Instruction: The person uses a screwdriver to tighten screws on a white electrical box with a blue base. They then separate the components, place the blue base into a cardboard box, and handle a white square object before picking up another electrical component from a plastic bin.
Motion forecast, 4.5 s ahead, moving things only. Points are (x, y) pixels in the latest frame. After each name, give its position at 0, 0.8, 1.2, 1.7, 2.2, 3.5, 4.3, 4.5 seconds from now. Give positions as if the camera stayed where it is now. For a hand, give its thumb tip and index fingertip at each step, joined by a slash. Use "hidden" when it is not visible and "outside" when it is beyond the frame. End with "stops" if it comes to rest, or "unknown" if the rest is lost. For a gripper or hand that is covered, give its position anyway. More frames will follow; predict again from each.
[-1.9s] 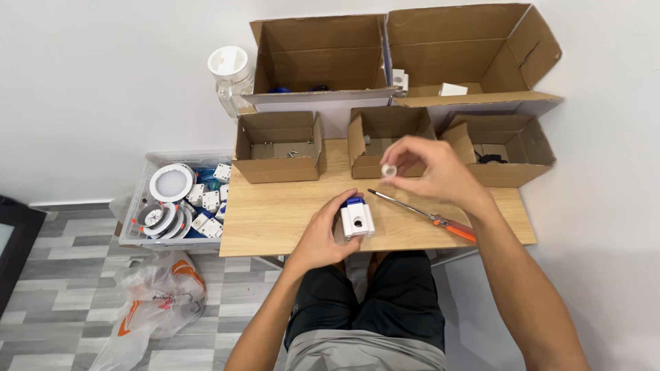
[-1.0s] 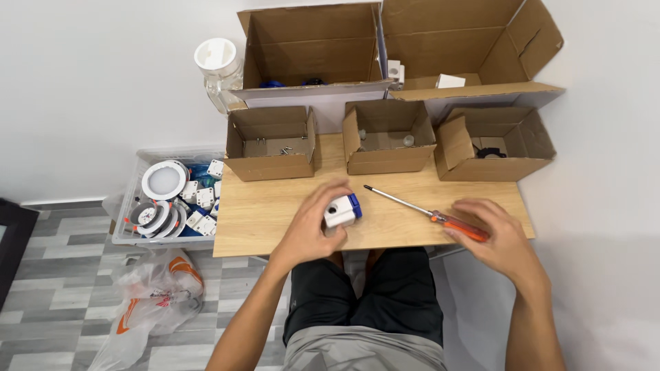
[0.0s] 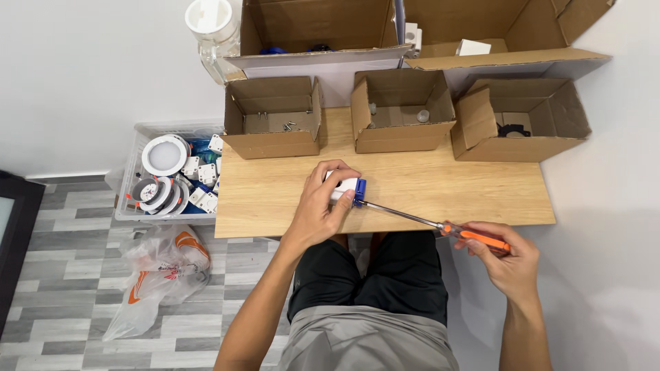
right hand: (469, 239)/(470, 227) (471, 227)/(460, 225) (464, 241)/(469, 225) (469, 237)/(472, 226) (471, 231)/(470, 218) (472, 232)/(470, 219) (469, 239)/(472, 228) (466, 239)/(474, 214)

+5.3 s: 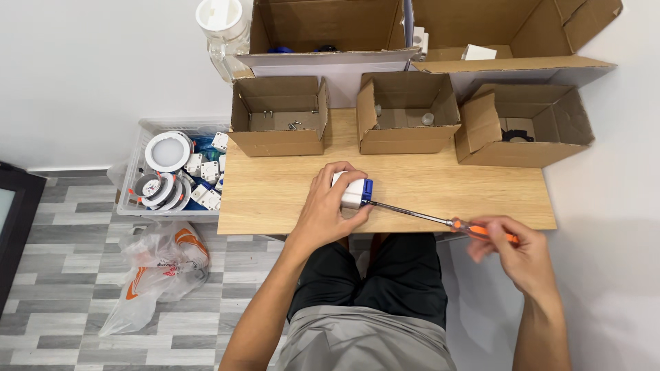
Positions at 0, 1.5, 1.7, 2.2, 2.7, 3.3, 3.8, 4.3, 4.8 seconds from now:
orange-handled screwdriver: (448, 223) (456, 223) (459, 225) (465, 221) (472, 215) (459, 196) (458, 208) (456, 213) (458, 217)
small metal screw: (368, 202) (374, 199) (373, 198) (360, 186) hidden hidden hidden hidden hidden
left hand: (368, 208)/(365, 177) (371, 209)/(363, 173) (376, 216)/(375, 193) (361, 193)/(361, 184) (323, 126)/(319, 105) (369, 207)/(365, 173) (375, 211)/(372, 174) (375, 205)/(371, 175) (375, 205)/(373, 175)
right hand: (492, 220)/(471, 228) (490, 244)/(492, 231) (493, 244)/(494, 232) (499, 241)/(499, 226) (505, 234)/(505, 220) (500, 206)/(498, 199) (504, 210)/(498, 207) (498, 213)/(494, 209) (501, 209)/(492, 216)

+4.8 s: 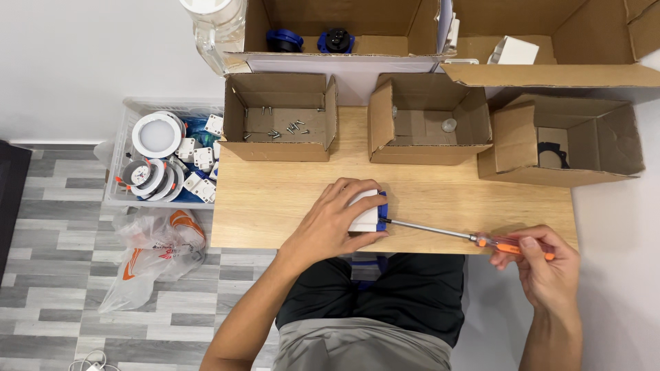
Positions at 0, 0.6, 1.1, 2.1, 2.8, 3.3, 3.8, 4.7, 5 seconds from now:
orange-handled screwdriver: (473, 238) (468, 231) (468, 232) (470, 228) (470, 234) (470, 237) (467, 237) (466, 239) (460, 233)
right hand: (523, 236)/(512, 240) (504, 248)/(505, 235) (507, 231)/(495, 229) (504, 250)/(514, 241) (506, 252)/(510, 241) (508, 244)/(498, 235) (500, 252)/(497, 228) (512, 240)/(491, 244) (497, 255)/(502, 251)

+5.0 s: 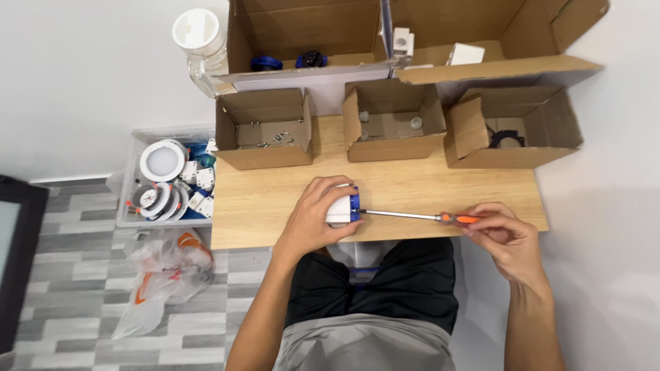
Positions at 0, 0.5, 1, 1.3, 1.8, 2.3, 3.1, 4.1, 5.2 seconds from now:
white electrical box with blue base: (342, 206) (340, 201) (339, 198) (332, 192) (335, 196) (335, 196) (337, 195) (346, 190) (349, 190)
orange-handled screwdriver: (433, 217) (436, 217) (439, 223) (452, 224) (393, 213) (440, 213) (456, 216) (450, 225) (444, 219)
small metal screw: (356, 211) (354, 212) (356, 217) (370, 212) (313, 170) hidden hidden hidden hidden
left hand: (363, 221)/(357, 193) (360, 216)/(354, 189) (361, 212)/(352, 186) (350, 211)/(337, 174) (306, 171)/(322, 150) (288, 161)/(293, 157) (353, 217)/(345, 178) (362, 207)/(360, 191) (362, 206)/(364, 192)
right hand: (468, 234)/(470, 229) (470, 226)/(471, 216) (475, 230)/(470, 219) (491, 240)/(496, 233) (426, 240)/(428, 219) (467, 240)/(468, 217) (503, 231)/(502, 221) (499, 227)/(493, 220) (480, 231)/(483, 215)

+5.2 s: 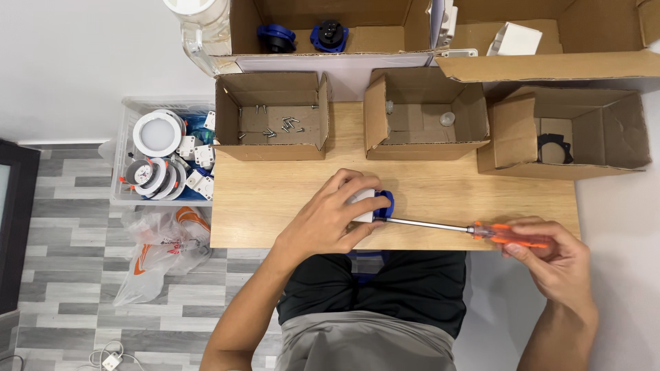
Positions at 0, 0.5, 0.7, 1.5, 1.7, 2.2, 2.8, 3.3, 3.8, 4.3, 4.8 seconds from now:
left hand: (384, 221)/(387, 205) (383, 221)/(386, 206) (382, 221)/(387, 206) (382, 220)/(388, 205) (382, 220)/(389, 205) (382, 220)/(389, 205) (382, 220)/(389, 205) (376, 219)/(388, 206) (368, 223)/(380, 216) stops
right hand: (508, 249)/(514, 232) (513, 231)/(492, 229) (506, 243)/(510, 230) (506, 244)/(516, 233) (507, 248)/(503, 216) (502, 250)/(515, 230) (507, 250)/(521, 231) (504, 249)/(518, 234) (514, 238)/(517, 230) (515, 245)/(515, 233) (516, 247)/(510, 237)

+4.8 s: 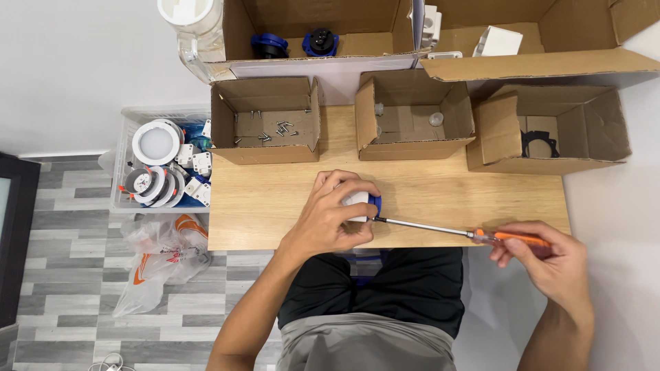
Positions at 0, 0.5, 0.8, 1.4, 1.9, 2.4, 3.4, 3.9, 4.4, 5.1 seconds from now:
orange-handled screwdriver: (467, 234) (486, 222) (481, 217) (478, 215) (475, 222) (470, 225) (464, 224) stops
small metal screw: (371, 218) (376, 216) (354, 179) hidden hidden hidden hidden hidden hidden hidden
left hand: (366, 220)/(372, 218) (376, 216)/(374, 215) (348, 182)/(349, 179) (375, 224)/(373, 184) (380, 217)/(375, 199) (380, 220)/(378, 205) stops
right hand: (507, 241)/(501, 232) (527, 237)/(534, 224) (520, 231)/(527, 219) (529, 227)/(530, 217) (528, 230)/(527, 222) (521, 232)/(519, 225) (501, 238)/(500, 224) (506, 221)/(486, 229) (493, 245)/(497, 211) (508, 218)/(485, 220)

